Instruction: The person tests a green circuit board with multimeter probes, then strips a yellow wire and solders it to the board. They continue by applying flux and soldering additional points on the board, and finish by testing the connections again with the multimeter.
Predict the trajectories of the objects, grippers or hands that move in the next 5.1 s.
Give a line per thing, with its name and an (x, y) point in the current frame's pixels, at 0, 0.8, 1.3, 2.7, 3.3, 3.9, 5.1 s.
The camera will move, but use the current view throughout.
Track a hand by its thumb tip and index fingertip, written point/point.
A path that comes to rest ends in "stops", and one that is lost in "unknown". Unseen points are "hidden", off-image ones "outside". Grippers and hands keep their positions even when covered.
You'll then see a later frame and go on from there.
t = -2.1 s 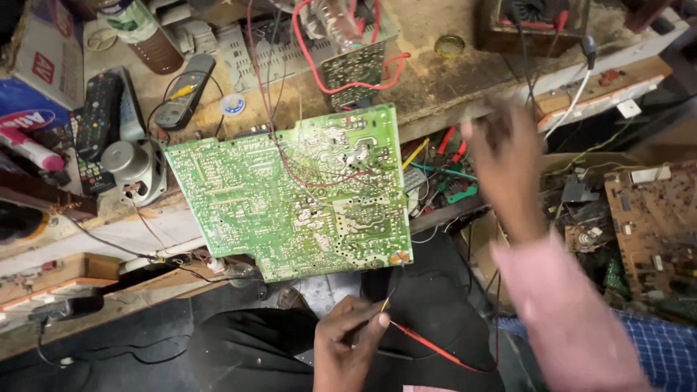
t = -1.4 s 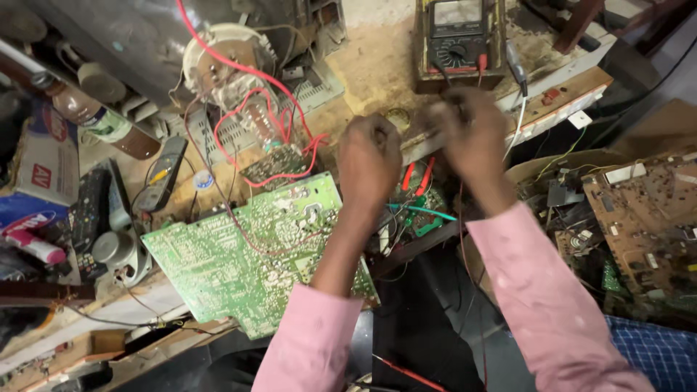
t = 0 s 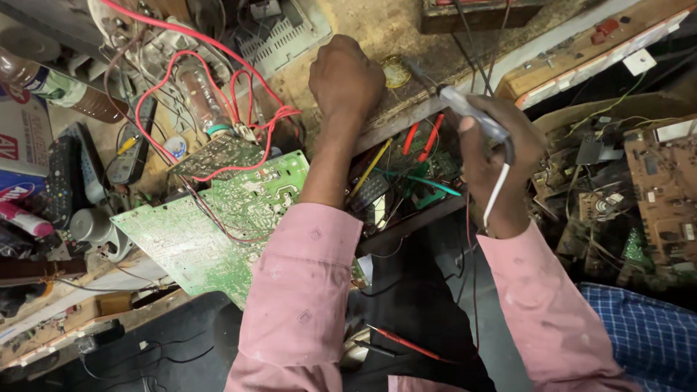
soldering iron with grey-blue handle: (462, 106) (443, 101) (449, 100) (488, 115) (516, 117) (516, 124) (460, 120)
left hand: (366, 63)/(354, 58) (370, 64)/(357, 59) (368, 65)/(357, 63) (364, 87)/(360, 88) (370, 61)/(356, 61) (372, 62)/(360, 63) (374, 81)/(370, 88)
right hand: (467, 115)/(473, 101) (449, 111)/(454, 93) (453, 111)/(459, 91) (490, 124)/(497, 121) (527, 122)/(530, 120) (526, 130)/(530, 127) (463, 132)/(468, 120)

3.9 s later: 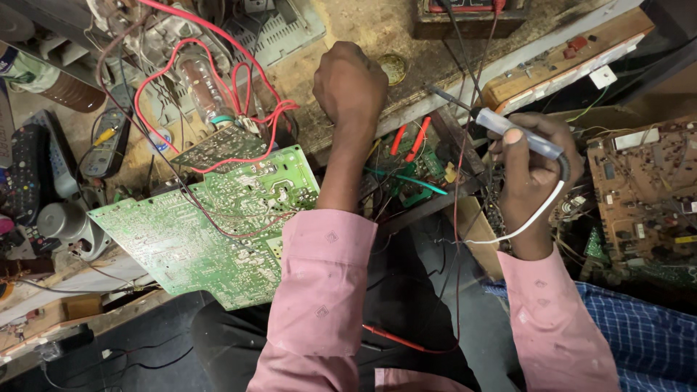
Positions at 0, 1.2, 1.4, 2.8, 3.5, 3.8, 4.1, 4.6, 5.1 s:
soldering iron with grey-blue handle: (501, 126) (451, 121) (451, 122) (452, 121) (455, 121) (456, 121) (454, 120) (451, 121) (448, 121)
left hand: (370, 62)/(358, 63) (372, 80)/(367, 87) stops
right hand: (515, 131)/(517, 128) (457, 132)/(461, 121) (456, 133)/(460, 122) (457, 131)/(461, 120) (460, 130)/(464, 119) (461, 131)/(464, 120) (459, 132)/(462, 120) (456, 132)/(459, 120) (453, 132)/(456, 119)

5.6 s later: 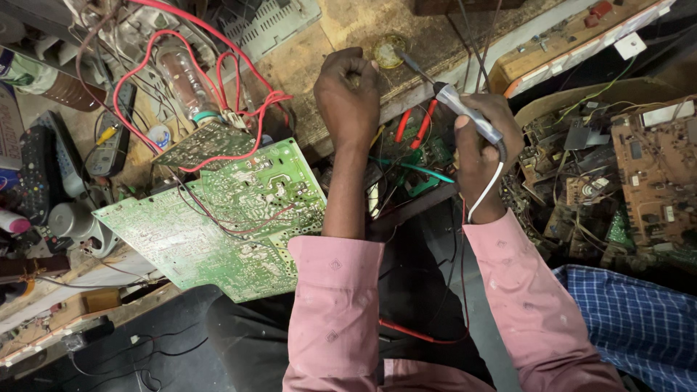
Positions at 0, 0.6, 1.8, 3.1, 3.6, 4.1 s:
soldering iron with grey-blue handle: (456, 105) (460, 106) (464, 101) (474, 104) (407, 218) (328, 350)
left hand: (370, 64)/(368, 75) (369, 64)/(365, 70) (372, 61)/(368, 67) (364, 47)/(359, 56) (311, 327)/(310, 327) (208, 344)/(203, 341)
right hand: (460, 117)/(463, 102) (466, 116)/(470, 104) (469, 111)/(473, 99) (480, 117)/(484, 103) (499, 197)/(498, 176) (328, 375)/(340, 333)

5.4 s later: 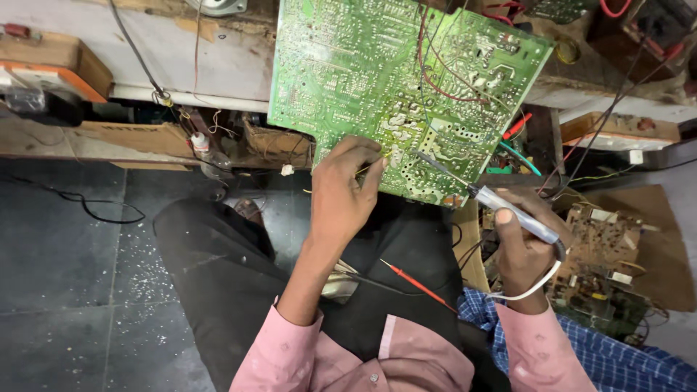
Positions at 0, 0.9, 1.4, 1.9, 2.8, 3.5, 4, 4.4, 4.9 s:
soldering iron with grey-blue handle: (499, 205) (489, 204) (484, 209) (485, 213) stops
right hand: (502, 210)/(503, 194) (486, 210)/(491, 198) (478, 212)/(485, 201) (479, 214)/(487, 206) (474, 213)/(482, 206) (470, 213)/(478, 208) (469, 216)/(477, 210) (470, 218)/(477, 208) (474, 216)/(483, 206)

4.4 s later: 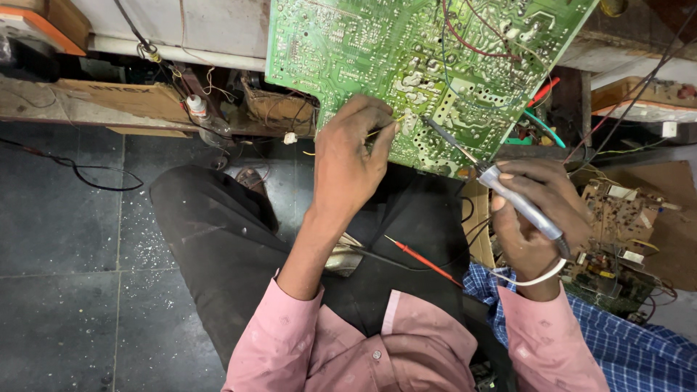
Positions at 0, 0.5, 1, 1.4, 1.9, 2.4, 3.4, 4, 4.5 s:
soldering iron with grey-blue handle: (501, 187) (507, 186) (503, 184) (500, 185) (492, 187) (473, 194) stops
right hand: (494, 189)/(503, 179) (500, 188)/(510, 176) (494, 188)/(506, 176) (492, 192)/(503, 179) (482, 192)/(495, 183) (464, 192)/(474, 185) stops

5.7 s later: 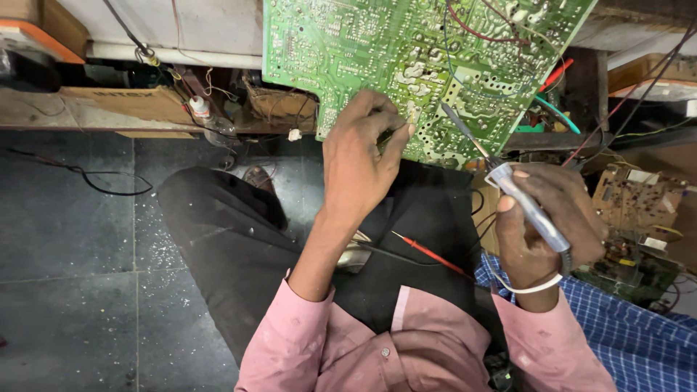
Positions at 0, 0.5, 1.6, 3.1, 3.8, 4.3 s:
soldering iron with grey-blue handle: (512, 189) (534, 196) (583, 210) (583, 200) (570, 200) (533, 193)
short yellow wire: (386, 140) (388, 140) hidden hidden (411, 113) (407, 122)
left hand: (409, 129)/(401, 128) (412, 129)/(404, 124) (441, 111)/(438, 107) (431, 107)/(425, 108) (427, 106)/(420, 105) (423, 112)/(417, 111)
right hand: (501, 187)/(514, 181) (523, 196)/(535, 187) (577, 213)/(582, 204) (576, 206)/(583, 203) (562, 203)/(565, 197) (528, 194)/(533, 185)

